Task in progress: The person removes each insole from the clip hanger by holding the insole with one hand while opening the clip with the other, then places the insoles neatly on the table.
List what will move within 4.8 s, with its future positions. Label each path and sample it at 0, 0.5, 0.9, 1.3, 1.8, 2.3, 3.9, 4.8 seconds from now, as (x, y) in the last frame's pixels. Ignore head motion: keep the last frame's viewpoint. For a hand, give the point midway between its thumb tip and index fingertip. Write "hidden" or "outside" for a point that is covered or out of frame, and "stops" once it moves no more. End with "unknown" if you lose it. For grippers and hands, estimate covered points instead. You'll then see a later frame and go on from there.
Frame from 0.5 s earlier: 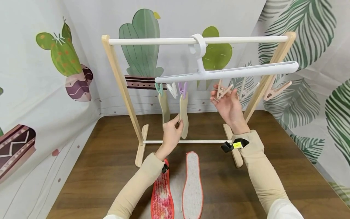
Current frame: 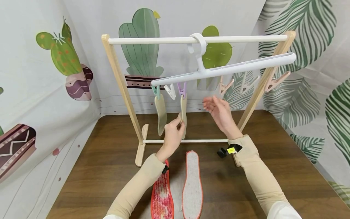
blue insole with beige back: (184, 116) (186, 116) (188, 115) (190, 121) (188, 122) (187, 122) (193, 126) (205, 132)
left hand: (185, 120) (188, 120) (192, 125) (187, 115) (183, 94) (187, 86) (186, 85) (179, 83)
right hand: (210, 99) (190, 113) (189, 115) (190, 116) (191, 120) (191, 123) (201, 128) (211, 127)

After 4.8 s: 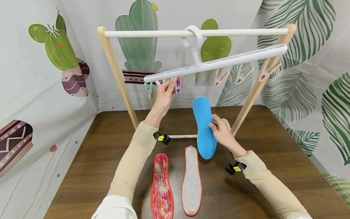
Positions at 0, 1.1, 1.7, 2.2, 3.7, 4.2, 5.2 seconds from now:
blue insole with beige back: (205, 128) (211, 147) (215, 160) (222, 166) stops
left hand: (179, 78) (178, 78) (178, 78) (178, 79) (179, 79) (179, 80) (173, 83)
right hand: (210, 123) (213, 136) (215, 147) (222, 156) (214, 148) (207, 145) (207, 149)

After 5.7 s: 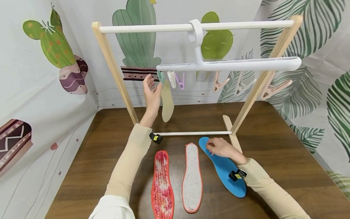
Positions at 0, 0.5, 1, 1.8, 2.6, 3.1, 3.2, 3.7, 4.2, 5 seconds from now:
blue insole with beige back: (167, 102) (167, 102) (167, 102) (178, 115) (190, 128) (182, 130) (182, 130) (180, 130) (181, 135) (192, 135)
white clip hanger with pastel clips: (201, 66) (200, 68) (203, 68) (220, 67) (241, 66) (240, 67) (239, 67) (238, 66) (232, 67) (207, 65)
left hand: (157, 78) (166, 76) (165, 81) (173, 92) (185, 101) (177, 102) (175, 103) (174, 101) (166, 97) (149, 77)
right hand: (208, 148) (208, 150) (206, 148) (193, 132) (190, 126) (185, 133) (184, 133) (183, 131) (185, 137) (201, 139)

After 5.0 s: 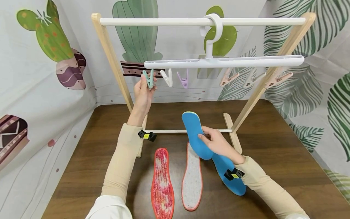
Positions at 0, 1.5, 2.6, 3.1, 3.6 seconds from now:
blue insole with beige back: (196, 135) (227, 137) (254, 136) (264, 133) hidden
left hand: (150, 74) (151, 79) (151, 84) (157, 92) unknown
right hand: (203, 138) (230, 132) (256, 135) (271, 130) unknown

